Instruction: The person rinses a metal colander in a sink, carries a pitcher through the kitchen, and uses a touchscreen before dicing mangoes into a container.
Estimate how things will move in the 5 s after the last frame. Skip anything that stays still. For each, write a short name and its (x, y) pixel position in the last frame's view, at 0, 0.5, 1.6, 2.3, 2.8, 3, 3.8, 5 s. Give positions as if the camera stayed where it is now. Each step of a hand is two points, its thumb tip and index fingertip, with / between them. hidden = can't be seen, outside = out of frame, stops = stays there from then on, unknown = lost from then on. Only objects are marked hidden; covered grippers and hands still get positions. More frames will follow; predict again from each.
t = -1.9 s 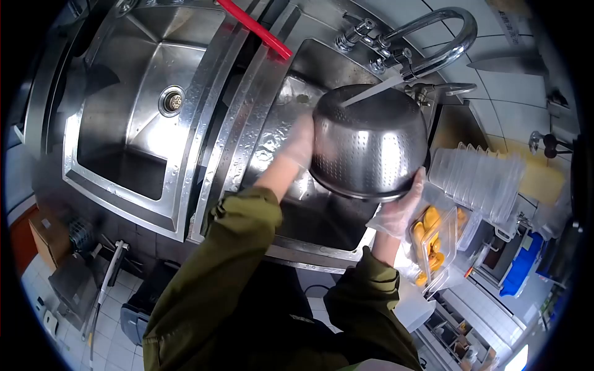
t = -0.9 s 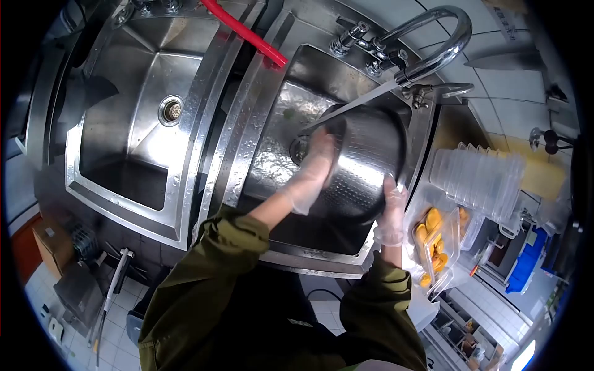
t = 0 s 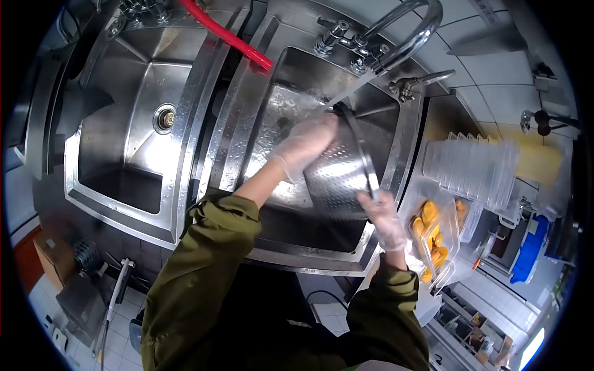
perforated metal colander: (338, 165) (355, 179) (396, 224) (372, 208) (361, 245) (254, 302) hidden hidden
left hand: (333, 120)/(327, 128) (326, 101)/(326, 105) (377, 80)/(381, 69) (391, 66)/(389, 54) (292, 337)/(325, 318) (154, 309)/(70, 274) (34, 153)/(39, 140) unknown
right hand: (361, 198)/(360, 195) (382, 214)/(378, 203) (409, 249)/(405, 254) (387, 230)/(380, 231) (393, 279)/(404, 240) outside unknown

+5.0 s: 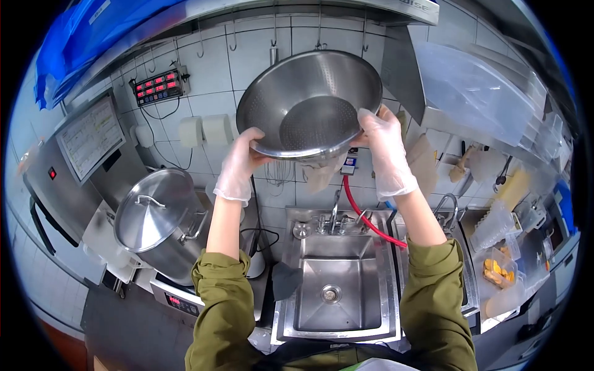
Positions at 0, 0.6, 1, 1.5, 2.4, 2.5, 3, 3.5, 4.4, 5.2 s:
perforated metal colander: (309, 105) (267, 78) (270, 88) (270, 89) (256, 91) stops
translucent plastic pitcher with pale liquid: (504, 300) (504, 300) (504, 300) (504, 300) (504, 300) (504, 300) (504, 300) (498, 314) (454, 326) (511, 301)
left hand: (257, 130)/(264, 134) (206, 88)/(214, 91) (213, 100)/(222, 107) (211, 104)/(223, 112) (373, 256)/(381, 260) (381, 296)/(371, 286) (474, 315)/(468, 311) (463, 315)/(459, 312) outside (480, 311)/(473, 305)
right hand: (363, 112)/(359, 111) (312, 61)/(311, 69) (317, 89)/(316, 91) (344, 99)/(337, 105) (418, 301)/(406, 300) (428, 305)/(419, 303) (517, 309)/(512, 310) (514, 317)/(508, 323) (486, 311)/(485, 319) (530, 296)/(527, 307)

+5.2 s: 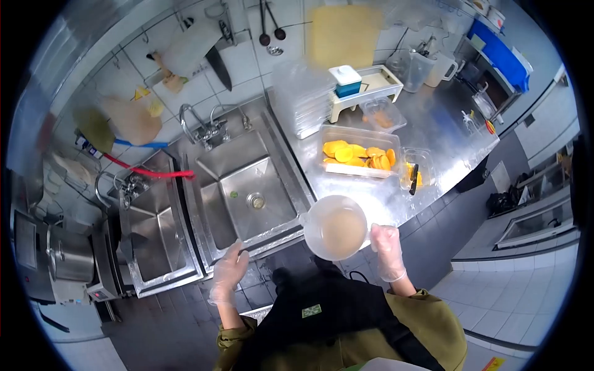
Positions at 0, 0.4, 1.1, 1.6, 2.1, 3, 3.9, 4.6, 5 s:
translucent plastic pitcher with pale liquid: (335, 227) (233, 266) (126, 345) (99, 355) (86, 355) hidden hidden outside outside
left hand: (246, 252)/(237, 241) (192, 331)/(186, 325) outside outside unknown
right hand: (374, 226)/(381, 246) (255, 275)/(262, 285) (107, 341)/(113, 341) (85, 351)/(88, 351) (76, 354)/(77, 353) unknown

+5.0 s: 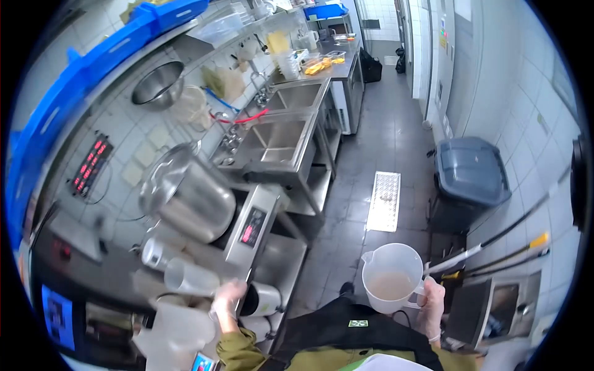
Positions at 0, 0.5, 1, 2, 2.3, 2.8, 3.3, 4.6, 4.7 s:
translucent plastic pitcher with pale liquid: (393, 277) (385, 93) (359, 47) (351, 34) (349, 35) (340, 43) (335, 73) hidden hidden
white round slotted pitcher lid: hidden hidden (285, 5) (257, 7) (274, 8) (311, 14) (332, 45) hidden hidden
left hand: (245, 281)/(237, 281) (314, 62)/(308, 59) (295, 15)/(288, 13) (258, 4)/(256, 2) outside (312, 23)/(309, 20) (342, 66)/(337, 61) unknown
right hand: (429, 280)/(427, 298) (404, 89)/(407, 98) (371, 42)/(373, 47) (358, 28)/(360, 32) (356, 29)/(357, 32) (347, 34)/(346, 36) (322, 66)/(328, 67) unknown

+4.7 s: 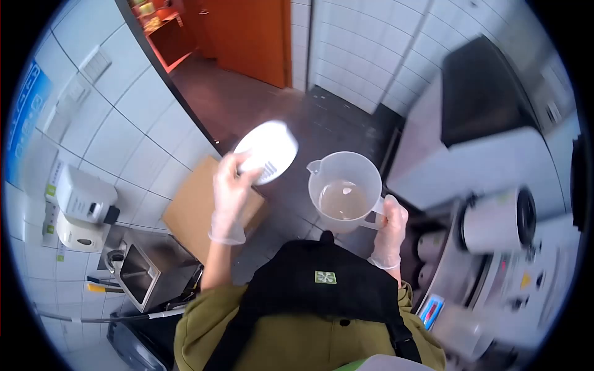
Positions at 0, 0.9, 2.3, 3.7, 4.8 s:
translucent plastic pitcher with pale liquid: (344, 191) (238, 8) (91, 72) (34, 195) (31, 264)
white round slotted pitcher lid: (266, 152) (198, 19) (88, 89) (32, 209) (34, 278)
left hand: (257, 170)/(250, 156) (198, 32)/(195, 34) (93, 94)/(92, 97) (37, 211)/(37, 214) (38, 279)/(38, 281)
right hand: (391, 199)/(384, 218) outside/(254, 2) (91, 65)/(94, 64) (33, 188)/(34, 187) (28, 259)/(29, 259)

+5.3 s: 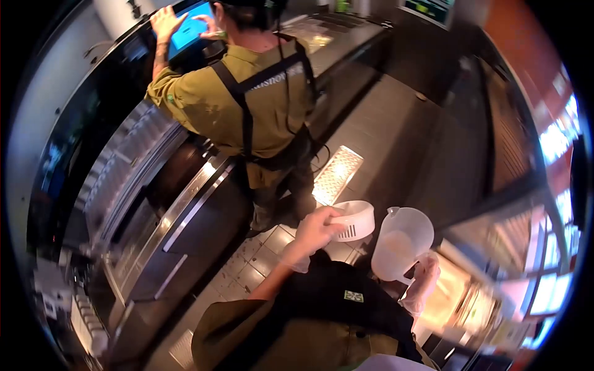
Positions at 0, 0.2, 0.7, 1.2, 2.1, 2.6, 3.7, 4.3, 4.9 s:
translucent plastic pitcher with pale liquid: (402, 244) (420, 173) (408, 91) (355, 48) (284, 61) (273, 60) (274, 62) (274, 62) hidden
white round slotted pitcher lid: (351, 221) (368, 168) (369, 77) (341, 66) (312, 60) (301, 62) (299, 67) (299, 67) hidden
left hand: (344, 227)/(339, 216) (362, 172)/(357, 167) (368, 79)/(363, 75) (345, 69)/(341, 68) (315, 62)/(312, 65) (309, 62)/(307, 60) (350, 85)/(349, 108) (465, 182)/(446, 202) outside
right hand: (431, 255)/(424, 260) (454, 174)/(447, 182) (428, 80)/(425, 84) (367, 35)/(369, 40) (290, 44)/(295, 48) (279, 42)/(280, 48) (344, 66)/(346, 70) (430, 171)/(432, 172) outside

